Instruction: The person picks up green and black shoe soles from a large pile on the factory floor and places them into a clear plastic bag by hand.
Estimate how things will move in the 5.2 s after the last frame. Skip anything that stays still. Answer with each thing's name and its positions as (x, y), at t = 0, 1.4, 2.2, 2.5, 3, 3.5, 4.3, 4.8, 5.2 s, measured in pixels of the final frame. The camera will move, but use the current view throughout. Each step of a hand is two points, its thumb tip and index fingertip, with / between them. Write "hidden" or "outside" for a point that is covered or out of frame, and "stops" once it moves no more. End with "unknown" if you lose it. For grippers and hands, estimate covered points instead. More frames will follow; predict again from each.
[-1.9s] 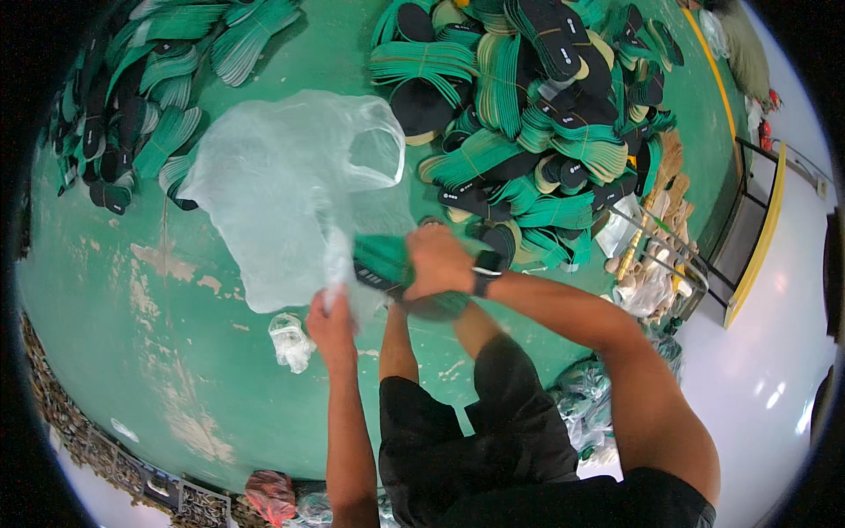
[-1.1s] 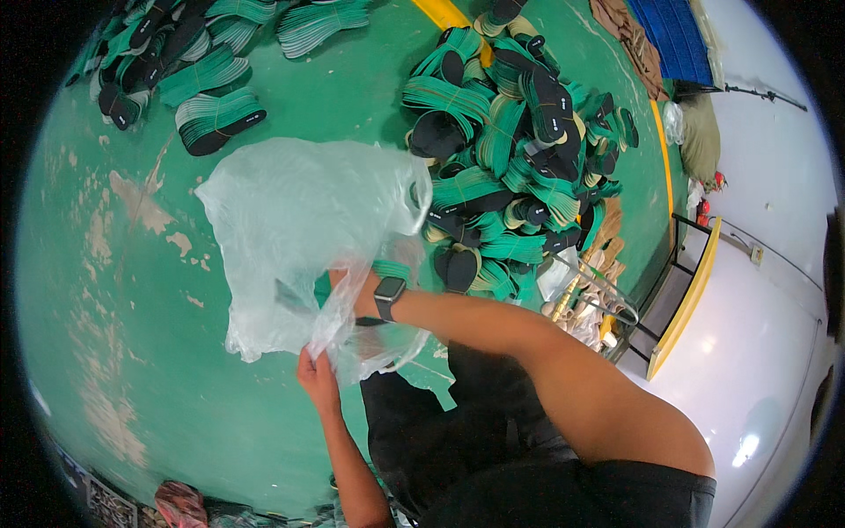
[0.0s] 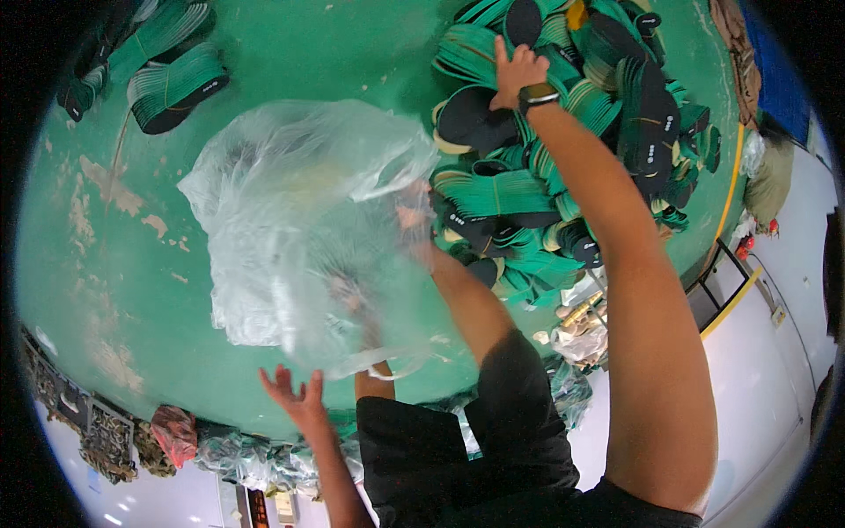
clear plastic bag: (306, 224) (283, 330) (312, 240) (310, 236) hidden hidden hidden hidden hidden
bundle of green and black soles: (495, 61) (315, 277) (278, 231) (278, 231) hidden hidden hidden hidden hidden
bundle of green and black soles: (616, 252) (616, 252) (631, 210) (635, 197) (564, 370) outside outside hidden hidden
left hand: (314, 373)/(262, 369) (290, 392)/(288, 379) (285, 377)/(253, 363) (291, 379)/(255, 363) (500, 406)/(468, 340) outside outside unknown
right hand: (495, 100)/(500, 37) (295, 332)/(290, 297) (607, 224)/(648, 203) (613, 199)/(645, 173) (534, 400)/(550, 314) outside outside unknown

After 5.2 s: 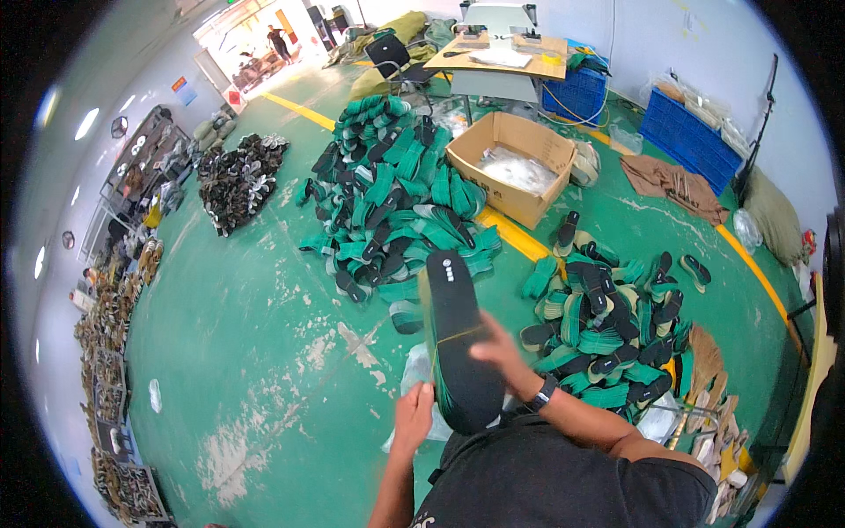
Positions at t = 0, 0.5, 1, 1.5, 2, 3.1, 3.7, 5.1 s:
bundle of green and black soles: (459, 339) (431, 374) (430, 378) (424, 383) (420, 384) (392, 408) (432, 444) (427, 433)
left hand: (426, 388)/(432, 386) (421, 403)/(421, 382) (418, 397)/(410, 375) (395, 396)/(375, 375) (398, 415)/(401, 405) (385, 447)/(321, 415) (415, 452)/(415, 428) (332, 458)/(337, 405)
right hand: (474, 348)/(472, 310) (438, 374)/(453, 367) (455, 378)/(457, 357) (446, 385)/(430, 378) (434, 378)/(428, 372) (421, 421)/(402, 367) (440, 393)/(440, 392) (465, 429)/(424, 385)

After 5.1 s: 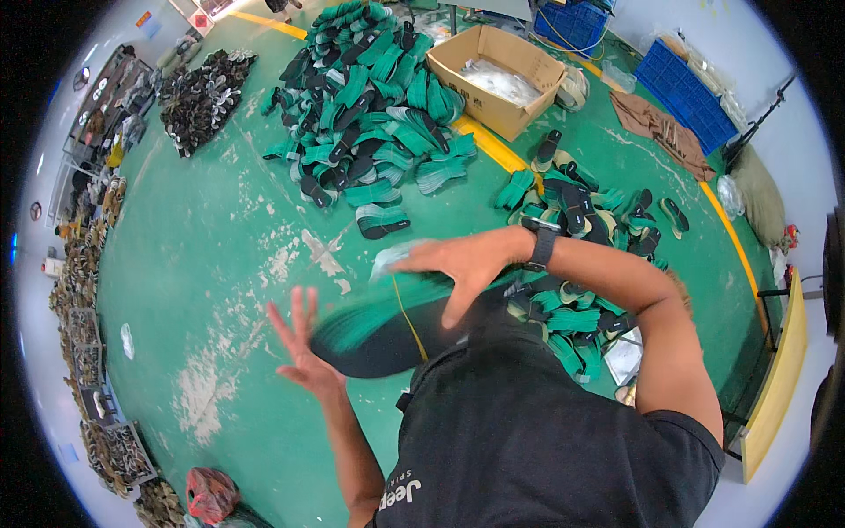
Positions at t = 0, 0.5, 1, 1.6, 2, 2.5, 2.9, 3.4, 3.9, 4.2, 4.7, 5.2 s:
clear plastic bag: (393, 260) (393, 260) (393, 260) (393, 260) (393, 260) (393, 260) (393, 260) (393, 260) (453, 273) (460, 277) (429, 301) (442, 298)
bundle of green and black soles: (403, 330) (454, 346) (466, 345) (477, 356) (469, 348) (463, 356) (497, 369) (544, 325) (545, 310) (521, 290) (448, 357) (433, 291)
left hand: (288, 371)/(293, 304) (372, 356)/(388, 316) (421, 357)/(404, 330) (426, 378)/(418, 327) (431, 380)/(420, 322) (374, 365)/(396, 310) (446, 369)/(453, 323) (483, 304)/(487, 300) (462, 301)/(455, 289) (452, 314)/(445, 321) (425, 343)/(414, 336) (421, 317)/(420, 318)
right hand: (446, 330)/(396, 275) (444, 345)/(443, 328) (441, 342)/(430, 317) (436, 352)/(438, 340) (452, 314)/(453, 300) (446, 346)/(439, 304) (510, 382)/(504, 333) (551, 334)/(527, 324) (550, 307)/(544, 314) (518, 297)/(528, 285) (438, 367)/(442, 352) (470, 315)/(472, 311)

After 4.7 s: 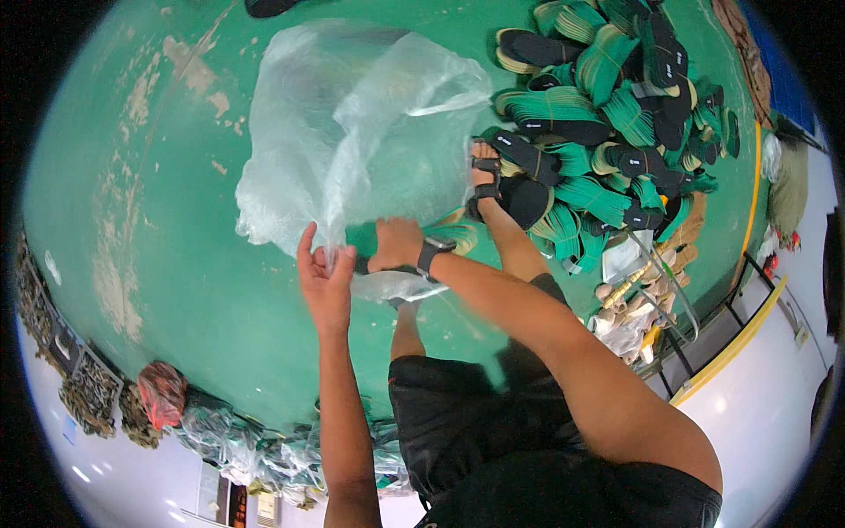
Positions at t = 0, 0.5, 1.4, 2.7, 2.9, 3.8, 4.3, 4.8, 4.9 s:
clear plastic bag: (357, 145) (396, 124) (407, 103) (357, 150) (354, 139) (448, 107) (423, 115) (382, 150) (371, 156)
bundle of green and black soles: (396, 244) (373, 109) hidden hidden hidden hidden hidden hidden hidden
bundle of green and black soles: (552, 114) (552, 114) (565, 117) (333, 139) (333, 139) hidden hidden hidden hidden
bundle of green and black soles: (631, 161) (631, 161) (631, 161) (631, 161) (631, 161) (645, 164) (639, 167) (359, 165) (345, 108)
left hand: (344, 249)/(320, 226) (335, 183)/(336, 180) (438, 259)/(386, 266) (388, 331)/(404, 324) (344, 328)/(354, 324) (409, 327)/(418, 340) (394, 333)/(414, 344) (403, 349)/(429, 353) (399, 349)/(423, 354)
right hand: (376, 258)/(386, 221) (452, 163)/(457, 153) (549, 119)/(548, 98) (436, 183)/(442, 160) (535, 223)/(544, 209) (645, 159)/(623, 157) (633, 165)/(622, 161) (358, 220)/(371, 179) (350, 154)/(358, 121)

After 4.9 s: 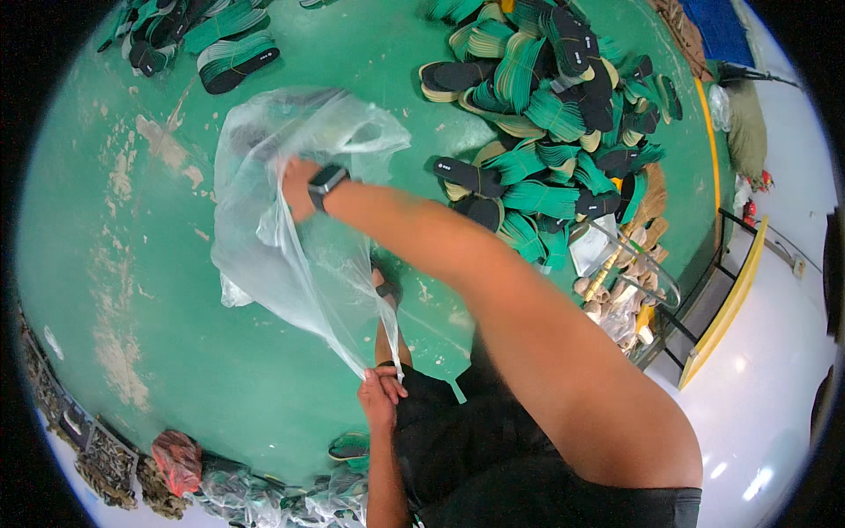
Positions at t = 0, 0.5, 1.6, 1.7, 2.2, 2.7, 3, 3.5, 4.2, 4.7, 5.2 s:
clear plastic bag: (301, 211) (290, 203) (318, 138) (303, 151) (258, 229) (265, 275) (267, 211) (320, 100) (332, 103) (282, 118) (235, 217)
bundle of green and black soles: (284, 178) (315, 143) hidden hidden hidden hidden hidden hidden hidden hidden hidden
bundle of green and black soles: (520, 73) (520, 73) (510, 77) (480, 103) (291, 217) (305, 238) (301, 208) (297, 154) (297, 154) hidden hidden
bundle of green and black soles: (457, 79) (457, 79) (457, 79) (457, 79) (457, 79) (457, 79) (457, 79) (457, 79) (452, 106) (416, 170) (255, 229)
left hand: (366, 368)/(391, 370) (344, 338)/(356, 333) (340, 355)/(360, 355) (343, 364)/(363, 361) (378, 376)/(390, 367) (430, 373)/(443, 373) (394, 328)/(416, 325) (401, 291)/(416, 296) (376, 314)/(411, 326) (360, 339)/(401, 332) (314, 354)/(342, 354)
right hand: (295, 215)/(297, 187) (381, 131)/(381, 113) (503, 78)/(526, 67) (484, 122)/(491, 89) (276, 240)/(279, 185) (297, 245)/(292, 212) (289, 153)/(275, 145) (463, 112)/(467, 95) (459, 115)/(442, 91) (421, 197)/(388, 154) (250, 215)/(246, 207)

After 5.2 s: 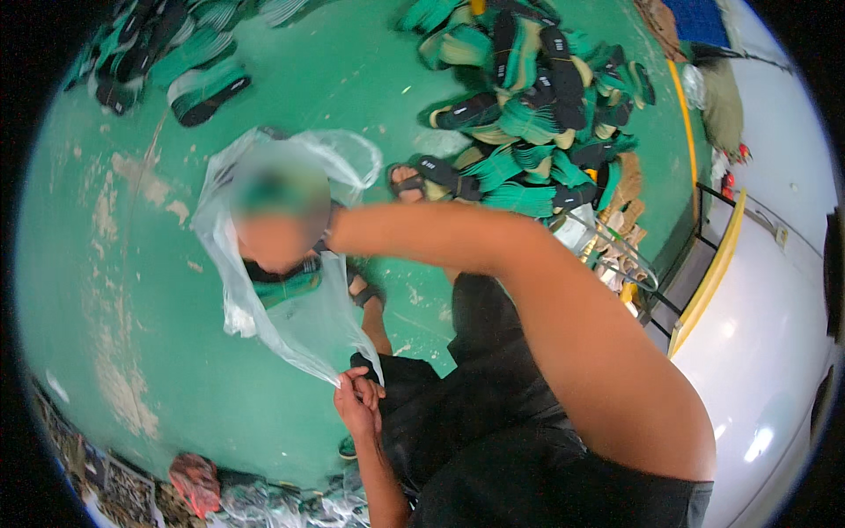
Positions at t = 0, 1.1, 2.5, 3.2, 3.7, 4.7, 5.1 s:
clear plastic bag: (277, 257) (338, 187) (339, 177) (345, 168) (337, 174) (303, 251) (334, 218)
bundle of green and black soles: (280, 244) (328, 215) hidden hidden hidden hidden hidden
bundle of green and black soles: (531, 121) (548, 143) (352, 139) (352, 139) (352, 139) hidden hidden
bundle of green and black soles: (467, 114) (467, 114) (467, 114) (457, 145) (447, 107) (301, 202) (350, 162)
left hand: (348, 366)/(373, 365) (380, 350)/(392, 348) (423, 318)/(432, 322) (417, 309)/(430, 314) (396, 336)/(425, 336) (351, 369)/(369, 358) (365, 354)/(376, 347)
right hand: (276, 233)/(271, 224) (544, 153)/(539, 153) (493, 172)/(501, 181) (470, 123)/(486, 128) (461, 134)/(476, 102) (259, 264)/(249, 226) (500, 245)/(508, 243)

